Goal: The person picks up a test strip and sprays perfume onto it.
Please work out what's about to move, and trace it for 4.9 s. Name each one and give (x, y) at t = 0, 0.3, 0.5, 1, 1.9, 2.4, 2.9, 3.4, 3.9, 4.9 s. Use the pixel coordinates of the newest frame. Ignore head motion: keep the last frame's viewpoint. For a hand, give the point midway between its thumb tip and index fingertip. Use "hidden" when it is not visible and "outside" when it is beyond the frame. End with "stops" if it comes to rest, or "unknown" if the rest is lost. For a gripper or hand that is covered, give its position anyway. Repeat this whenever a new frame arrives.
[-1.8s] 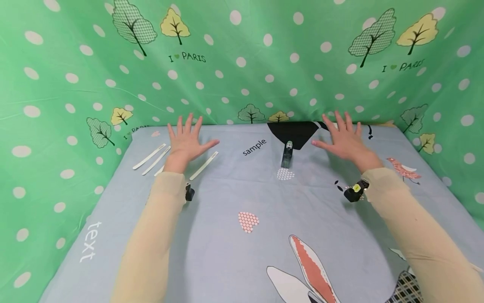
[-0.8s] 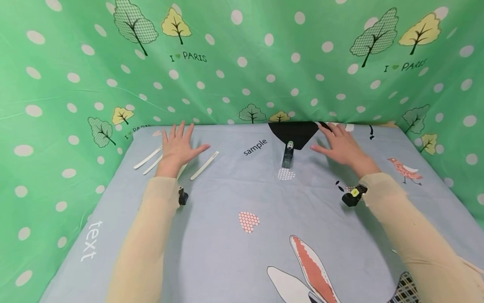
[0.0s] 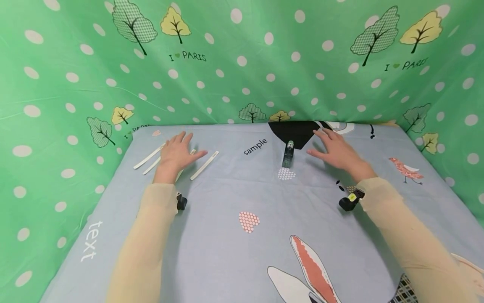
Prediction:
left hand: (194, 142) (195, 145) (196, 147) (197, 153) (197, 161) (194, 166) (192, 172) (193, 176) (196, 177) (198, 175)

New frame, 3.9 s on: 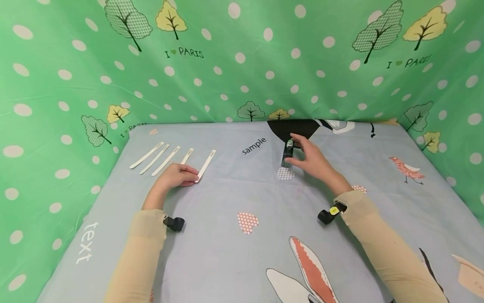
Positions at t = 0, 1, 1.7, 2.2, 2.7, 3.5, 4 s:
white paper test strip: (206, 166) (207, 163) (211, 159) (216, 157) (219, 155) (222, 152) (222, 152)
left hand: (194, 177) (195, 175) (199, 173) (202, 172) (206, 169) (208, 166) (208, 164)

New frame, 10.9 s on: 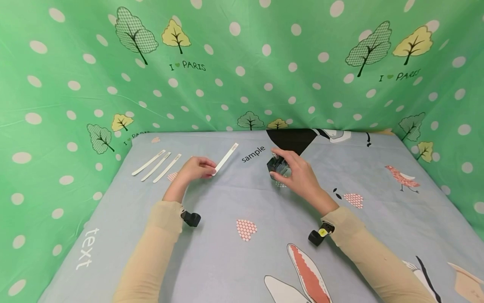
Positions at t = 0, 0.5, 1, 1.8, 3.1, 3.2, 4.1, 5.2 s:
white paper test strip: hidden (189, 162) (189, 162) (189, 162) (181, 172) (181, 172) (186, 171) (196, 161)
left hand: (212, 170) (211, 171) (206, 171) (181, 169) (170, 185) (170, 186) (170, 185) (179, 173)

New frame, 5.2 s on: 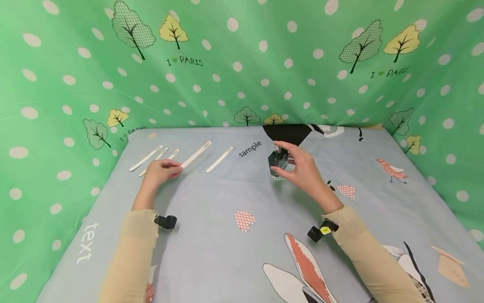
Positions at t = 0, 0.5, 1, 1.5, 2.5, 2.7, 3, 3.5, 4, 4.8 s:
white paper test strip: (196, 155) (204, 150) (217, 150) (225, 150) (233, 151) (234, 151) (233, 150) (229, 147) (222, 147) (213, 148)
left hand: (177, 169) (185, 163) (198, 161) (205, 162) (212, 163) (213, 162) (213, 161) (209, 160) (202, 159) (195, 159)

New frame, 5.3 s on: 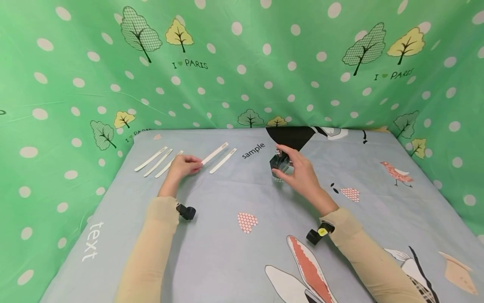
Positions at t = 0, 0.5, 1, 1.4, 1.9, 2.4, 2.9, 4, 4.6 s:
left hand: (198, 164) (196, 166) (191, 164) (184, 160) (171, 161) (155, 163) (150, 171) (151, 176) (152, 176)

